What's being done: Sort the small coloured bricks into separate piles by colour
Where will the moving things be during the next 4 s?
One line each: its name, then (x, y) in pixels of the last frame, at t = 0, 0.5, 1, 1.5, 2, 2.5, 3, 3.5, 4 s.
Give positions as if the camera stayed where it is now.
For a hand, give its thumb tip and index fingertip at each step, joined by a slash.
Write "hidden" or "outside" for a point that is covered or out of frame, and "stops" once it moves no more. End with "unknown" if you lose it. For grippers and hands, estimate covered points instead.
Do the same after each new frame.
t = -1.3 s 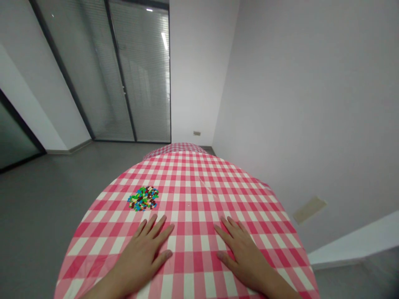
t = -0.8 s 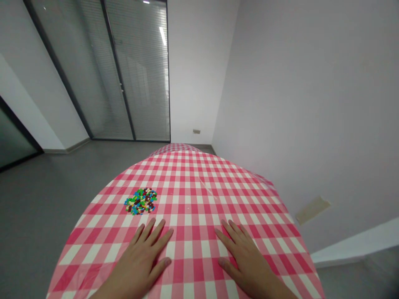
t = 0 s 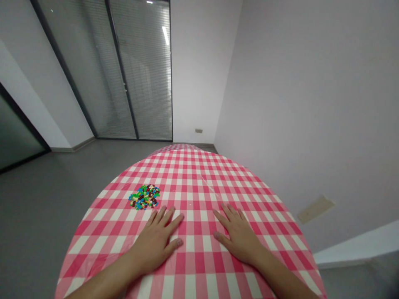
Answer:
pile of small multicoloured bricks: (145, 197) (145, 197) (145, 197) (145, 197) (147, 197) (152, 201) (175, 210) (165, 212) (169, 220)

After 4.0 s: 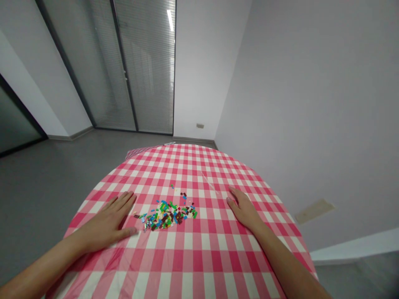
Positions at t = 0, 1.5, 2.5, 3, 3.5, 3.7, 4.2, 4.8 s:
pile of small multicoloured bricks: (167, 216) (180, 227) (179, 228) (199, 223) (193, 224) stops
left hand: (134, 230)/(138, 199) (189, 192)/(192, 187) (173, 257)/(179, 207) unknown
right hand: (228, 197)/(229, 188) (229, 197)/(229, 188) (187, 226)/(186, 205) (207, 197)/(204, 206) (201, 208)/(203, 217) (205, 206)/(207, 216) (208, 214)/(211, 216) (205, 242)/(210, 223)

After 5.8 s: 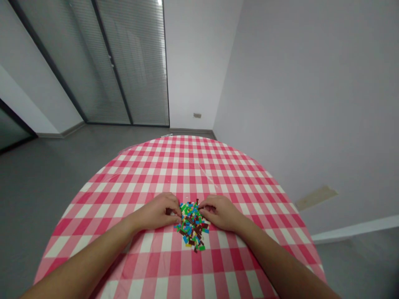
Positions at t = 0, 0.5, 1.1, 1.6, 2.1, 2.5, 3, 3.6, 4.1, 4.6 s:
small blue brick: (206, 232) (206, 232) (204, 232) (205, 232) (209, 202) (195, 206) (189, 204) (172, 172) stops
left hand: (182, 218)/(180, 221) (182, 207)/(181, 211) (184, 209)/(182, 214) (183, 209)/(182, 214) (184, 207)/(182, 213) (190, 210)/(193, 209) (186, 206)/(189, 206) (172, 172)/(173, 173) stops
right hand: (202, 211)/(198, 209) (213, 233)/(210, 230) (208, 235)/(207, 234) (211, 235)/(207, 237) (207, 206)/(207, 205) (196, 211)/(197, 208) (202, 206)/(207, 207) (210, 200)/(212, 201) stops

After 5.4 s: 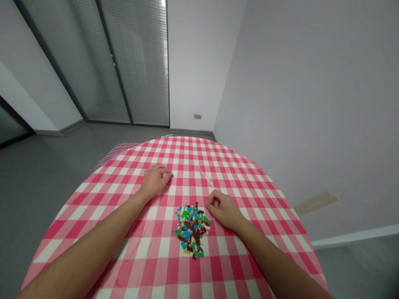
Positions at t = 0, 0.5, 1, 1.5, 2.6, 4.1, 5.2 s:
small blue brick: (184, 246) (184, 246) (184, 246) (186, 246) (175, 202) (171, 185) (172, 180)
left hand: (170, 172)/(172, 174) (178, 196)/(179, 200) (180, 224)/(183, 228) (185, 247)/(183, 249) (174, 202)/(175, 204) (174, 196)/(175, 191) (177, 197)/(177, 191)

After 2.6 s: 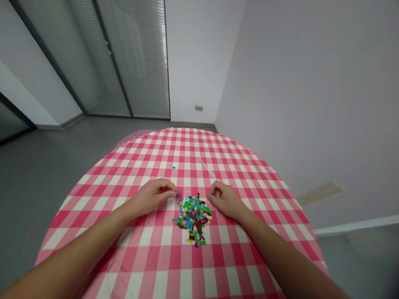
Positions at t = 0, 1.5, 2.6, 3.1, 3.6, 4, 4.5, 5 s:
small blue brick: (177, 193) (173, 176) (173, 172) stops
left hand: (175, 193)/(177, 195) (175, 187)/(176, 183) (179, 189)/(179, 182) (180, 190)/(180, 178) stops

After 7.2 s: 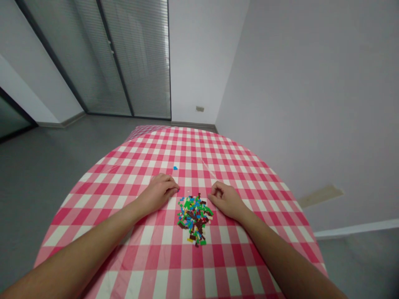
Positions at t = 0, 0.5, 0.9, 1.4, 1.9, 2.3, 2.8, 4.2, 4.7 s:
small blue brick: (178, 187) (177, 184) (176, 182) (175, 179) (176, 178) (177, 178) (178, 178) (176, 173) (176, 171)
left hand: (177, 188)/(179, 191) (180, 195)/(180, 196) (177, 190)/(179, 190) (175, 185)/(176, 181) (179, 188)/(178, 186) (182, 189)/(182, 185) (179, 189)/(182, 186) (176, 188)/(178, 182) (176, 187)/(178, 183)

